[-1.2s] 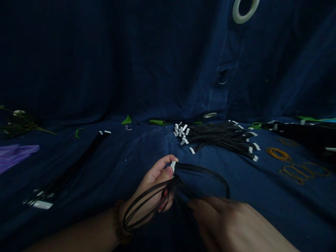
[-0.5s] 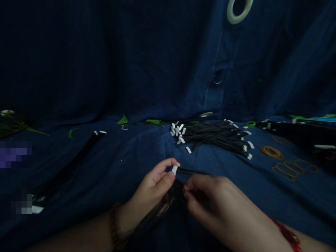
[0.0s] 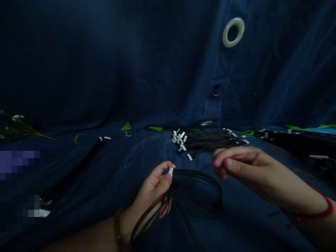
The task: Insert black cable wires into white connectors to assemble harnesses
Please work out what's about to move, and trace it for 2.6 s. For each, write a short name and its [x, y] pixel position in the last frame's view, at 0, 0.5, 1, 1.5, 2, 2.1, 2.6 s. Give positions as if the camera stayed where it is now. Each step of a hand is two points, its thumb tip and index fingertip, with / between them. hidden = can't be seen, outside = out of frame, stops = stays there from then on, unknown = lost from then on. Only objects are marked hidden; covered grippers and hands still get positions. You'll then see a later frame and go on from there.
right hand: [226, 159]/[221, 162] [194, 193]/[199, 208] [193, 199]/[193, 215] [198, 201]/[197, 212] [202, 204]/[202, 216] [202, 205]/[202, 217] [204, 205]/[204, 219]

